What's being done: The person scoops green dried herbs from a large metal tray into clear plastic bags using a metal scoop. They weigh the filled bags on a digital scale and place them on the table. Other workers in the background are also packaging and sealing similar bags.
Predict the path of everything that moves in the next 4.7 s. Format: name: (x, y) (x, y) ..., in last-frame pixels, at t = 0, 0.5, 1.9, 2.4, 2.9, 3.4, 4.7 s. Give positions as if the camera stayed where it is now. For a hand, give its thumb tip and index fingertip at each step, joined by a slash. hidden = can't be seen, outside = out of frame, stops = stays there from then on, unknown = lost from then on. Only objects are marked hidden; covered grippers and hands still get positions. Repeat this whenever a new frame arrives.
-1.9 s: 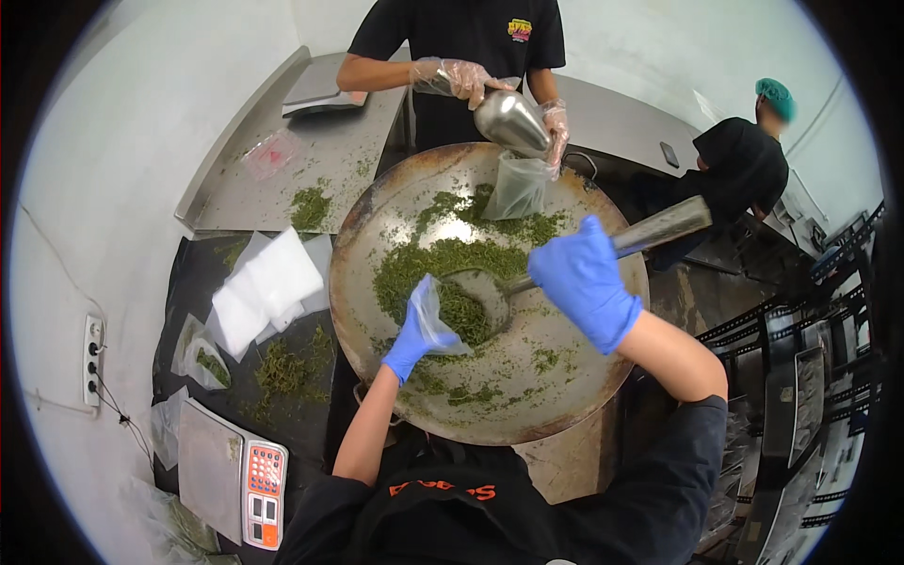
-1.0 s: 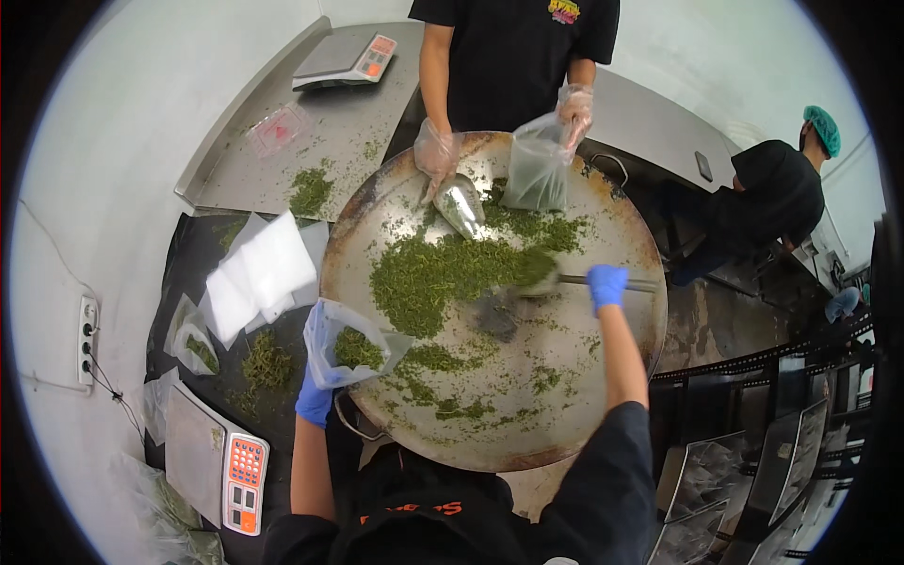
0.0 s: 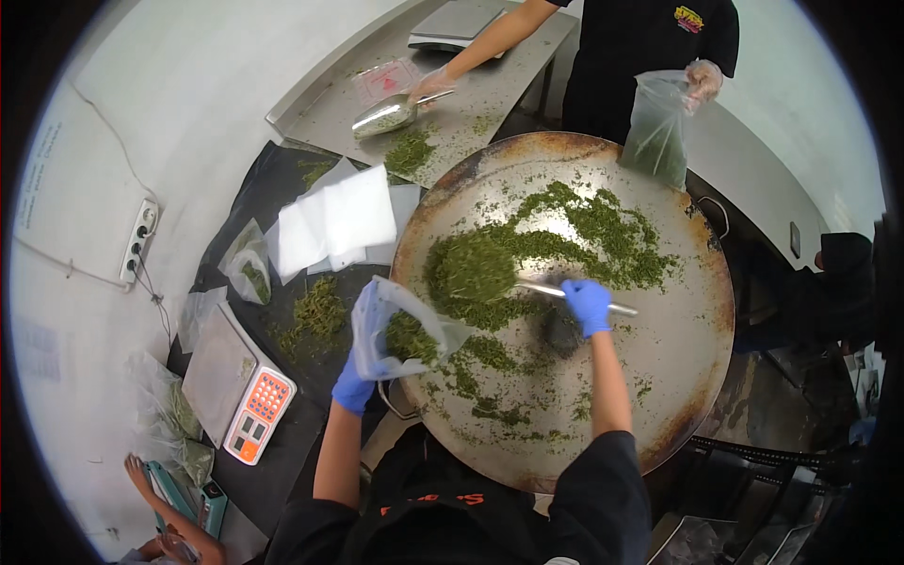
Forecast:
long-handled metal spatula: (540, 288) (611, 334) (526, 335) (587, 333) (542, 292) (644, 338) (559, 358)
clear plastic bag of herbs: (403, 332) (483, 311) (387, 303) (395, 322) (393, 318) (477, 313) (475, 329)
left hand: (418, 360)/(374, 287) (500, 338)/(469, 267) (384, 316)/(355, 278) (369, 340)/(361, 316) (369, 340)/(365, 320) (486, 344)/(461, 281) (470, 382)/(447, 291)
right hand: (566, 281)/(572, 296) (633, 326)/(644, 344) (553, 335)/(555, 347) (609, 332)/(614, 344) (568, 295)/(569, 309) (694, 343)/(697, 361) (579, 361)/(584, 366)

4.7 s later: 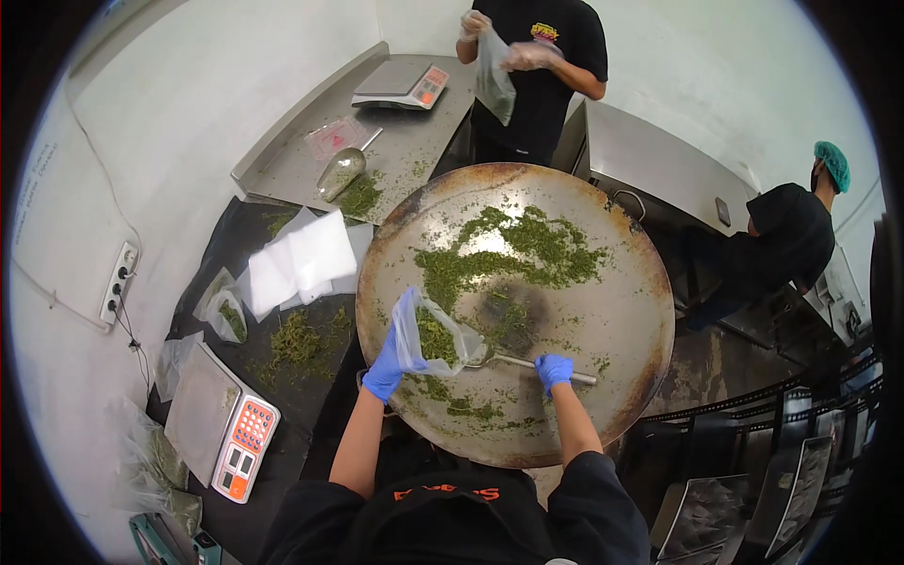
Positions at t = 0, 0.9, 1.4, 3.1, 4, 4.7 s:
long-handled metal spatula: (518, 362) (521, 305) (521, 305) (529, 303) (644, 292) (499, 289)
clear plastic bag of herbs: (435, 336) (468, 361) (462, 351) (197, 412) stops
left hand: (438, 367)/(406, 295) (450, 349)/(452, 330) (421, 331)/(425, 321) (323, 464)/(326, 474) (344, 471)/(346, 479) (340, 480)/(341, 489)
right hand: (537, 360)/(543, 364) (483, 348)/(481, 349) (493, 316)/(490, 315) (514, 315)/(521, 305) (638, 280)/(643, 290) (502, 275)/(511, 287)

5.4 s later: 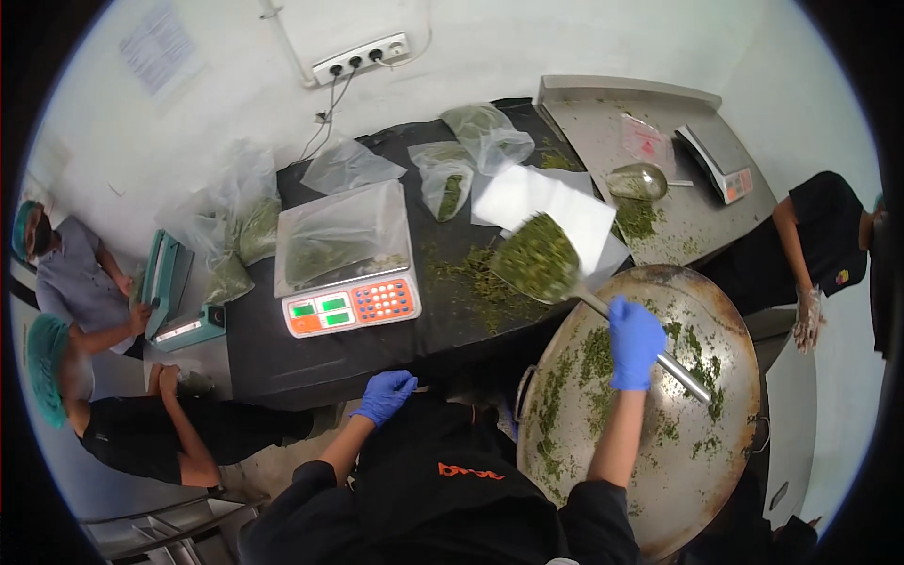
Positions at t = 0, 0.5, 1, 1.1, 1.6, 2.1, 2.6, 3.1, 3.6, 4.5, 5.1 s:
long-handled metal spatula: (602, 308) (488, 232) (458, 177) (484, 181) (646, 341) (639, 461) (612, 512) (657, 562) (710, 409) (734, 378) (674, 443)
clear plastic bag of herbs: (342, 237) (342, 237) (342, 237) (342, 237) (342, 237) (342, 235) (225, 250) (237, 263) stops
left hand: (415, 380)/(409, 386) (376, 386)/(374, 392) (377, 378)/(375, 385) (380, 374)/(377, 382) (390, 375)/(383, 379) (384, 224)/(392, 220) (179, 191)/(176, 183) (237, 176)/(225, 169) (419, 256)/(428, 230) (438, 341)/(436, 327) (474, 256)/(464, 235)
right hand: (621, 296)/(624, 320) (480, 215)/(492, 224) (450, 166)/(458, 166) (485, 163)/(493, 164) (647, 327)/(650, 351) (646, 471)/(647, 480) (623, 514)/(621, 522) outside (722, 415)/(717, 424) (745, 384)/(743, 396) (696, 455)/(691, 469)

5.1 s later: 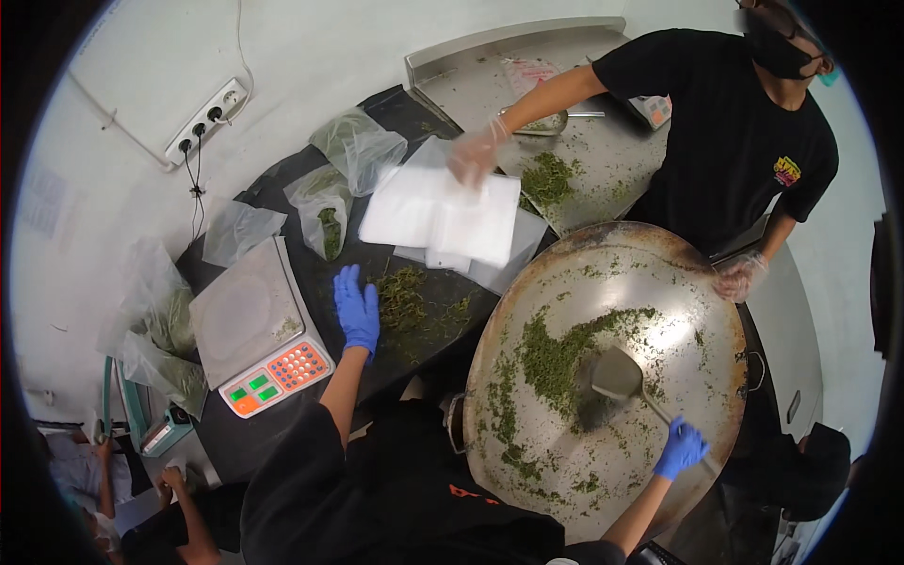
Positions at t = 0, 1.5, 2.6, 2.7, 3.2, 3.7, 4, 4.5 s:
long-handled metal spatula: (657, 408) (608, 513) (607, 509) (607, 510) (631, 548) (571, 477) (591, 534) (576, 513)
clear plastic bag with a few herbs: (322, 213) (318, 167) (327, 229) stops
left hand: (372, 287)/(355, 269) (282, 124)/(280, 142) (413, 296)/(376, 270) (407, 288)/(379, 263) (344, 316)/(346, 293) (384, 326)/(391, 303) (372, 325)/(371, 303) (423, 304)/(379, 268)
right hand: (683, 418)/(682, 432) (623, 529)/(617, 542) (621, 524)/(614, 537) (621, 524)/(615, 538) (652, 558)/outside (597, 489)/(599, 499) (621, 539)/(622, 547) (591, 524)/(574, 538)

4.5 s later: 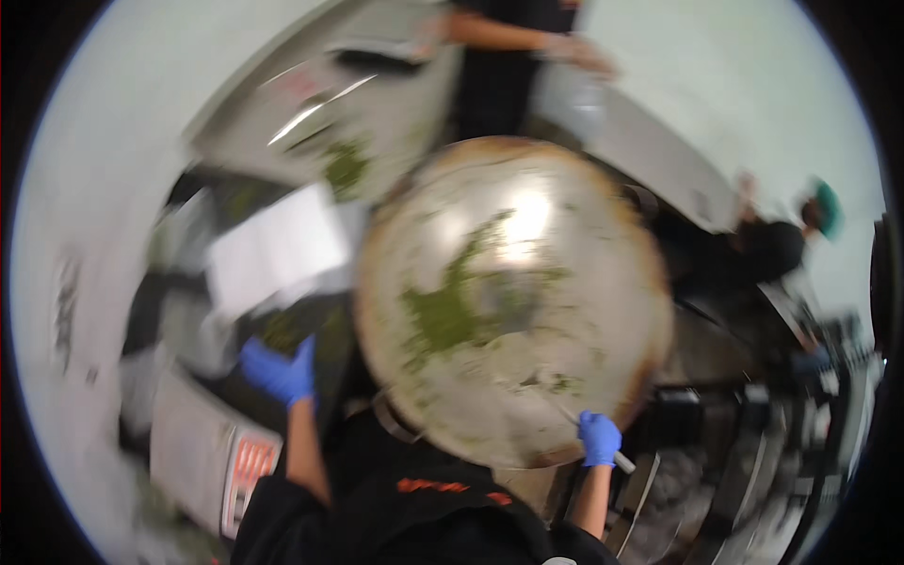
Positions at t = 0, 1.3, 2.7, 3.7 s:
long-handled metal spatula: (568, 412) (584, 436) (559, 381) (642, 294)
left hand: (306, 343)/(252, 340) (315, 365)/(282, 348) (305, 370)/(285, 351) (304, 377)/(285, 361)
right hand: (588, 412)/(585, 432) (610, 443)/(608, 459) (596, 384)/(598, 393) (660, 285)/(665, 297)

